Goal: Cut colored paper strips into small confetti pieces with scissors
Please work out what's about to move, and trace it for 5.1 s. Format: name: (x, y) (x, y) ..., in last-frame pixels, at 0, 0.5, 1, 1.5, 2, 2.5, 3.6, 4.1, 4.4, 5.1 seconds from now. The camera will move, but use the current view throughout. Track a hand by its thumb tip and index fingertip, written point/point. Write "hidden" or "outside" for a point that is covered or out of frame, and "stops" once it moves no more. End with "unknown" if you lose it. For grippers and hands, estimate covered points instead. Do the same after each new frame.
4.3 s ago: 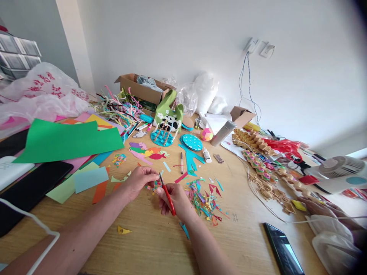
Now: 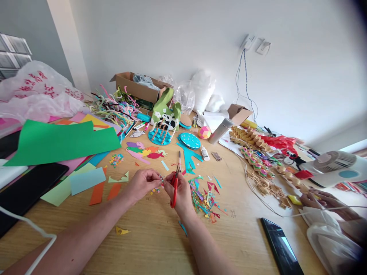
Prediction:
red-handled scissors: (176, 183) (174, 186) (170, 188) (165, 191) stops
small light blue paper strip: (163, 180) (161, 181) (159, 180) (158, 170) (158, 170) (157, 170) (156, 173) stops
left hand: (164, 182)/(163, 184) (162, 182)/(160, 184) (160, 175)/(158, 177) (159, 173)/(159, 174) (159, 173)/(158, 173) (157, 172)/(157, 172) (158, 174)/(157, 175) stops
right hand: (162, 184)/(168, 181) (160, 184)/(166, 182) (158, 184)/(163, 187) (153, 188)/(156, 196) (153, 187)/(156, 195) (152, 187)/(154, 197) (153, 190)/(155, 199) (153, 190)/(156, 200) (153, 190)/(157, 200) (153, 189)/(153, 199)

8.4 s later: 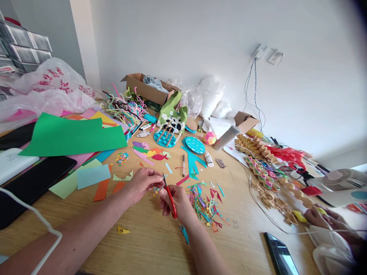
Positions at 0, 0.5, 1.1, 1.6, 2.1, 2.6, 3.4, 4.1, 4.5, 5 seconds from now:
red-handled scissors: (169, 195) (170, 195) (169, 195) (169, 195) (193, 187) (181, 184) (181, 188) (169, 197) stops
left hand: (164, 178)/(163, 179) (163, 175)/(164, 179) (163, 178)/(163, 179) (164, 178)/(163, 179) (164, 191)/(167, 192) (168, 187)/(166, 185) (163, 175)/(161, 168) (159, 173)/(159, 165) (159, 174)/(159, 165) (160, 176)/(161, 167)
right hand: (157, 192)/(162, 200) (157, 192)/(162, 199) (158, 191)/(160, 200) (157, 191)/(163, 200) (190, 175)/(182, 184) (167, 181)/(173, 183) (167, 182)/(171, 186) (155, 192)/(161, 204) stops

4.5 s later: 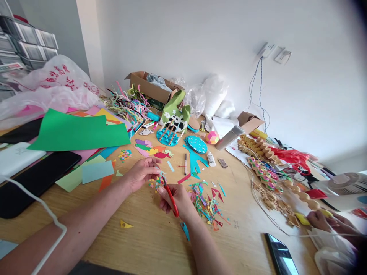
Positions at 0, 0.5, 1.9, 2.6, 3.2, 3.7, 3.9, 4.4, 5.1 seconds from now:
left hand: (162, 171)/(162, 162) (163, 173)/(163, 164) (164, 176)/(164, 166) stops

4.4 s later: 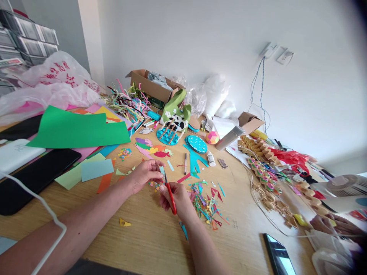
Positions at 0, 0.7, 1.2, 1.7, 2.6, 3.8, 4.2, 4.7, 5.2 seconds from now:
small light blue paper strip: (162, 170) (163, 170) (165, 170) (165, 171) (165, 172) (165, 176) (166, 175) (165, 176) (164, 178)

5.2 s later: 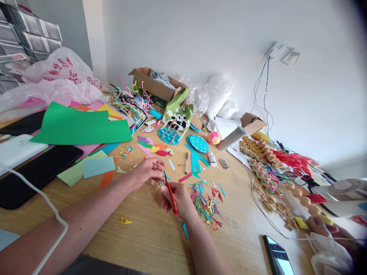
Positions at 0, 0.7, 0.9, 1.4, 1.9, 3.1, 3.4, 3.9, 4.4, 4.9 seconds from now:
red-handled scissors: (170, 192) (170, 192) (171, 192) (170, 191) (171, 191) (171, 191) (171, 191) (171, 191) (172, 191) (186, 186)
right hand: (158, 187)/(162, 198) (158, 187)/(162, 197) (158, 187)/(163, 197) (158, 189)/(163, 197) (158, 187)/(163, 197) (158, 186)/(161, 197) (158, 186)/(163, 197) (158, 187)/(164, 197) (160, 186)/(165, 197) (173, 176)/(176, 179)

